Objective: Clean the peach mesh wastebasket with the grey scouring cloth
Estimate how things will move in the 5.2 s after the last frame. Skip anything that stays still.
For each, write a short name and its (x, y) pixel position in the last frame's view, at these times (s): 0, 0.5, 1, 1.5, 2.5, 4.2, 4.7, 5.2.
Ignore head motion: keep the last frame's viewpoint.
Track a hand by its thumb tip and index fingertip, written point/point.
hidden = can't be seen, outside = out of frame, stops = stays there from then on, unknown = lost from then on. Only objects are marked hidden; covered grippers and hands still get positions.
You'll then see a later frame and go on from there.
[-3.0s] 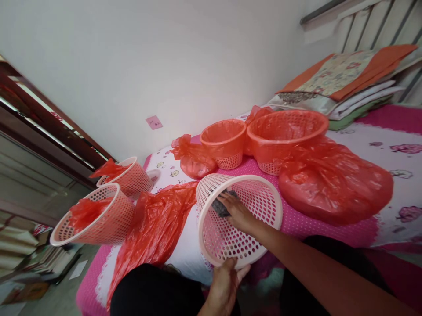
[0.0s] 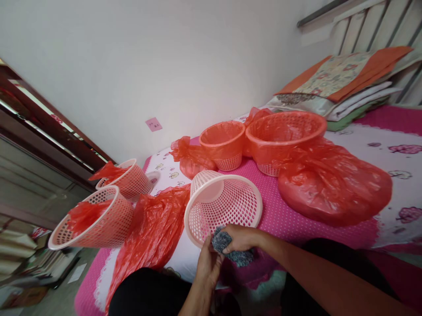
peach mesh wastebasket: (222, 209) (215, 204) (214, 203) (213, 205) (235, 214) (234, 213) (229, 211) (223, 208)
grey scouring cloth: (231, 247) (233, 268) (235, 270) (237, 263) (230, 198) hidden (225, 219) (223, 225)
left hand: (214, 232)/(219, 230) (212, 229)/(223, 233) (221, 239)/(225, 237) (224, 238)/(226, 232) (231, 251)/(226, 239) (230, 248)/(229, 240) (225, 245)/(225, 236) (221, 241)/(222, 233)
right hand: (225, 255)/(218, 245) (223, 266)/(215, 261) (226, 269)/(218, 266) (228, 253)/(221, 252) (227, 201)/(223, 192) unknown

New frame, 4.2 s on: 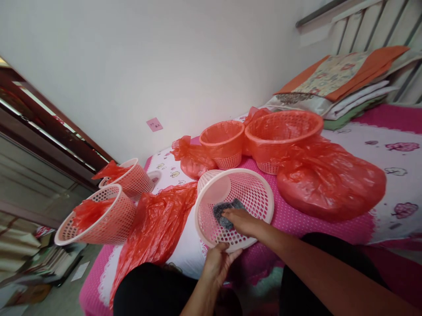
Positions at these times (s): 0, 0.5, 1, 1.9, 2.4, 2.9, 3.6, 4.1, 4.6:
peach mesh wastebasket: (234, 210) (229, 208) (223, 205) (218, 202) (219, 203) (218, 201) (221, 201) (226, 205) (231, 208)
grey scouring cloth: hidden (225, 216) (223, 222) (225, 232) (226, 234) (234, 273) (222, 223) (224, 190) (220, 187)
left hand: (229, 244)/(228, 235) (225, 241)/(225, 232) (221, 237)/(222, 229) (217, 227)/(220, 223) (216, 226)/(220, 224) (212, 227)/(221, 233) (220, 231)/(221, 223) (223, 238)/(221, 229) (225, 241)/(222, 232)

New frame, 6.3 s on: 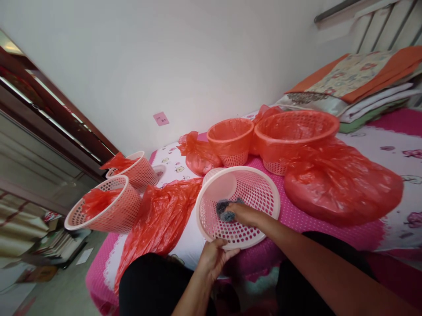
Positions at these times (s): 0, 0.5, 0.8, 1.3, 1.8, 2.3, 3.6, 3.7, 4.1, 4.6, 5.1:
peach mesh wastebasket: (237, 207) (235, 206) (233, 204) (231, 202) (223, 199) (216, 198) (206, 195) (206, 197) (208, 203) (226, 196) (226, 205)
grey scouring cloth: (226, 211) (229, 219) (232, 223) (238, 231) (237, 231) (232, 234) (254, 214) (255, 212) (257, 179) (273, 168) (291, 168)
left hand: (228, 241)/(227, 233) (226, 239)/(225, 234) (225, 237)/(224, 230) (224, 235)/(227, 231) (222, 229)/(227, 227) (220, 225)/(223, 223) (201, 223)/(204, 219) (194, 222)/(199, 222) (179, 211)/(175, 218) (191, 184)/(184, 194) (196, 179)/(187, 186)
right hand: (228, 219)/(228, 222) (235, 228)/(235, 228) unknown

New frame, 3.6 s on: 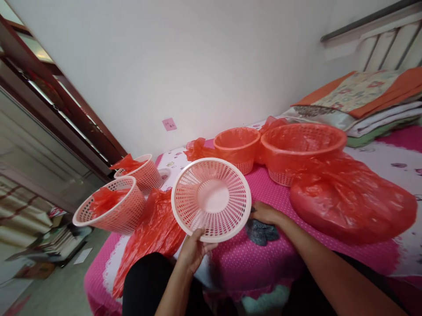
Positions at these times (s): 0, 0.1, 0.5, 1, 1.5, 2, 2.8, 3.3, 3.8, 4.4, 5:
peach mesh wastebasket: (211, 200) (211, 202) (213, 209) (232, 202) (232, 212) (228, 215) (222, 214) (223, 212) (223, 212) (220, 207) (218, 199)
grey scouring cloth: (259, 223) (260, 222) (263, 188) (280, 178) (298, 179) (206, 163) (212, 166) (239, 167) (249, 175) (264, 186) (262, 191)
left hand: (205, 228)/(208, 225) (198, 227)/(202, 227) (183, 215)/(179, 222) (198, 188)/(190, 198) (203, 184)/(194, 190) (203, 187)/(195, 193) (196, 191)/(189, 195) (194, 189)/(188, 194) (194, 188)/(187, 193) (190, 187)/(183, 192) (189, 185)/(182, 193)

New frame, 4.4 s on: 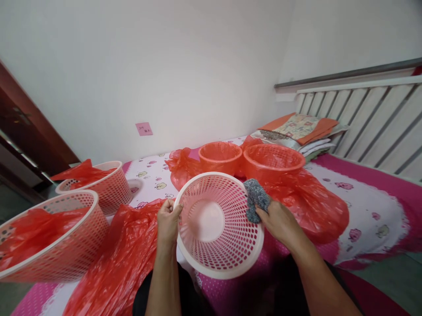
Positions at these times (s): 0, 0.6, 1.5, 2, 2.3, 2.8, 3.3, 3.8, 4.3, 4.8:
peach mesh wastebasket: (218, 225) (215, 216) (211, 209) (221, 202) (230, 206) (234, 208) (229, 209) (212, 201) (205, 203) (205, 208)
grey scouring cloth: (256, 199) (255, 204) (236, 236) (223, 230) (216, 205) (196, 205) (199, 242) (216, 249) (255, 225) (262, 218)
left hand: (184, 203)/(174, 210) (182, 201)/(173, 212) (175, 198)/(174, 212) (191, 198)/(192, 211) (197, 199)/(198, 212) (175, 194)/(195, 190) (192, 204)/(189, 206) (188, 208)/(179, 192) (177, 207)/(171, 194) (174, 203)/(172, 195)
right hand: (258, 206)/(257, 208) (258, 220)/(257, 209) (245, 262)/(234, 223) (231, 254)/(222, 218) (226, 229)/(214, 199) (202, 222)/(186, 205) (203, 257)/(191, 254) (224, 264)/(221, 272) (258, 225)/(249, 219) (264, 209)/(261, 208)

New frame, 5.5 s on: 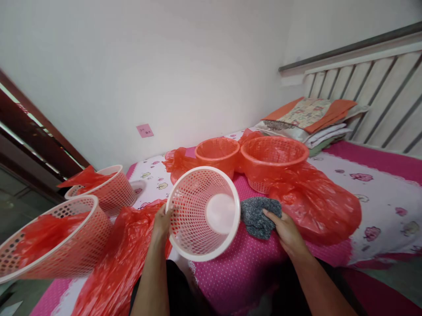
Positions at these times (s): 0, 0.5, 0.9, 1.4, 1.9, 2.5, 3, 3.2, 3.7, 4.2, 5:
peach mesh wastebasket: (203, 213) (203, 204) (202, 196) (206, 207) (200, 207) (206, 206) (209, 205) (209, 206) (207, 208) (216, 206) (216, 208)
grey scouring cloth: (260, 216) (253, 219) (249, 220) (254, 213) (248, 213) (250, 210) (252, 211) (255, 210) (212, 187) (208, 207) (224, 193)
left hand: (175, 205)/(175, 206) (174, 196)/(174, 191) (226, 203)/(227, 205) (197, 202)/(195, 204) (179, 192)/(187, 195) (182, 193)/(190, 195) (182, 189)/(196, 193) (183, 190)/(197, 195) (190, 193)/(201, 193) (193, 194)/(206, 198) (202, 197)/(212, 192)
right hand: (262, 209)/(261, 206) (253, 210)/(253, 208) (247, 215)/(246, 209) (257, 209)/(258, 205) (252, 204)/(252, 200) (245, 207)/(248, 204) (250, 204)/(250, 205) (257, 203)/(256, 203) (211, 200)/(208, 182) (210, 223)/(196, 204) (228, 205)/(215, 191)

